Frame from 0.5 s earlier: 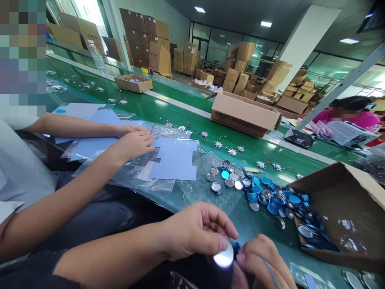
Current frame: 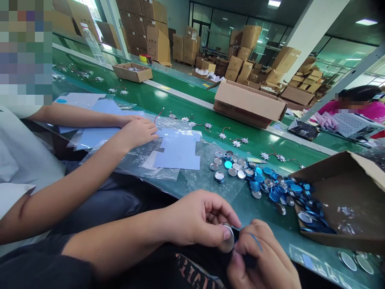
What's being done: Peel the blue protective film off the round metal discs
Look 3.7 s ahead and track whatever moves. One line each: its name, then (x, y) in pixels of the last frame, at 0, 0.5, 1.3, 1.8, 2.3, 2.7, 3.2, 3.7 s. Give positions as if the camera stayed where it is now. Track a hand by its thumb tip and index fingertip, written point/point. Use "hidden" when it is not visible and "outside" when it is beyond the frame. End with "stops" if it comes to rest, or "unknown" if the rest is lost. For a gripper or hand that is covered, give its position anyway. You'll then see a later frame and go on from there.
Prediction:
round metal disc: (226, 238) (235, 214) (345, 254) (340, 254) stops
round metal disc: hidden hidden (220, 175) (215, 174) (232, 197) (236, 204) (235, 210) (239, 214)
left hand: (234, 238)/(240, 232) (233, 222)/(229, 203) (219, 181)/(221, 177) (215, 177)/(219, 177) (232, 202)/(238, 200) (232, 206)/(242, 207) (232, 212)/(241, 213) (238, 216)/(244, 218)
right hand: (240, 249)/(240, 261) (241, 239)/(240, 232) (339, 260)/(338, 270) unknown

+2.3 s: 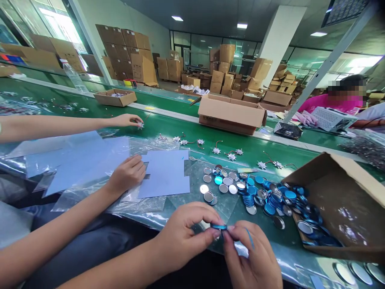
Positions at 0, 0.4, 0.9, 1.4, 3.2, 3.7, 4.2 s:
round metal disc: (219, 227) (222, 238) (225, 247) (231, 252) (225, 231) (235, 240) (240, 263)
left hand: (218, 235)/(224, 231) (219, 240)/(229, 241) (221, 247)/(229, 248) (227, 252)/(234, 253) (221, 219)/(223, 213) (229, 235)/(224, 224) (237, 258)/(228, 243)
right hand: (230, 234)/(231, 234) (233, 242)/(233, 246) (239, 249)/(237, 258) (241, 254)/(244, 273) (259, 282)/(252, 288) unknown

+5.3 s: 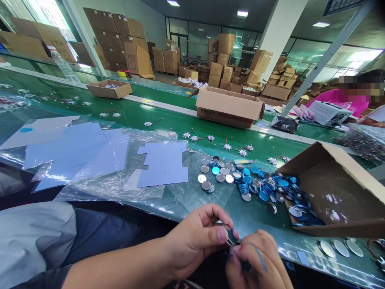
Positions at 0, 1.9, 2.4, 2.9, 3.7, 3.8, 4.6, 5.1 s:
round metal disc: (230, 236) hidden (329, 241) stops
round metal disc: hidden hidden hidden (220, 220) (232, 268) (231, 272) (234, 287) (231, 247)
right hand: (239, 247)/(238, 258) (352, 275)/(322, 234) unknown

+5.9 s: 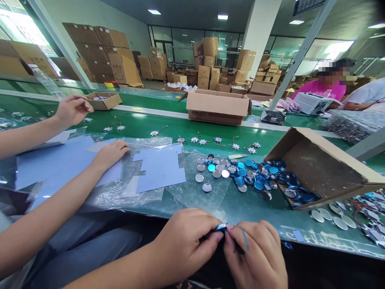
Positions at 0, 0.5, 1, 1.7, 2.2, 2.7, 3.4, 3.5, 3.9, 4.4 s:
round metal disc: (221, 229) (222, 245) (232, 250) (248, 234) (305, 226) (318, 223) stops
round metal disc: (207, 187) (207, 187) (207, 187) (207, 187) (207, 187) (217, 191) (235, 229) (236, 230) (239, 235) (238, 233)
blue protective film: hidden (220, 251) (247, 263) (247, 256) (297, 234) (307, 242) stops
left hand: (219, 236)/(225, 237) (226, 240)/(223, 232) (226, 241)/(231, 235) (232, 237)/(229, 220) (220, 204)/(219, 199) (215, 194)/(215, 196) (228, 234)/(239, 235) (228, 235)/(239, 237) (230, 237)/(240, 240) (228, 237)/(240, 241)
right hand: (233, 234)/(232, 235) (231, 250)/(230, 256) (255, 256)/(259, 271) (246, 248)/(240, 229) (300, 236)/(305, 227) unknown

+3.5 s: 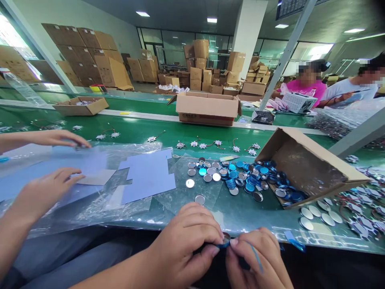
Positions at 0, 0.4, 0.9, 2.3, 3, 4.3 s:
round metal disc: (224, 241) (227, 245) (226, 243) (223, 251) (227, 237) (206, 232)
left hand: (214, 247)/(225, 250) (217, 249)/(227, 251) (215, 249)/(227, 254) (230, 242)/(220, 248) (225, 230)/(225, 237) (207, 223)/(204, 234)
right hand: (236, 242)/(234, 251) (236, 250)/(233, 264) (236, 248)/(234, 259) (233, 257)/(229, 265) (240, 247)/(235, 240) (239, 229)/(236, 232)

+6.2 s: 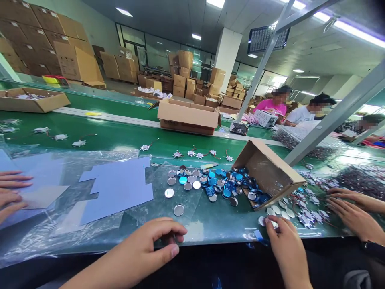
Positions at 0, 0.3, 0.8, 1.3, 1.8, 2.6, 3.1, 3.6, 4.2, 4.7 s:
round metal disc: (179, 210) (179, 210) (179, 210) (179, 211) (189, 237) (191, 247) (192, 251) (195, 270) (199, 267) (199, 248)
left hand: (176, 248)/(185, 237) (184, 247)/(192, 239) (176, 239)/(184, 232) (177, 212)/(181, 215) (181, 243)/(189, 241) (181, 252)/(191, 249) (189, 253)/(192, 258) (201, 264)/(197, 270) (200, 261)/(195, 267) (198, 248)/(192, 252)
right hand: (267, 220)/(268, 219) (261, 243)/(262, 234) (233, 273)/(232, 261) (196, 275)/(192, 269) (198, 242)/(198, 243) (203, 249)/(199, 256) (202, 254)/(202, 270) (203, 271)/(202, 285) (205, 274)/outside (215, 257)/(213, 249)

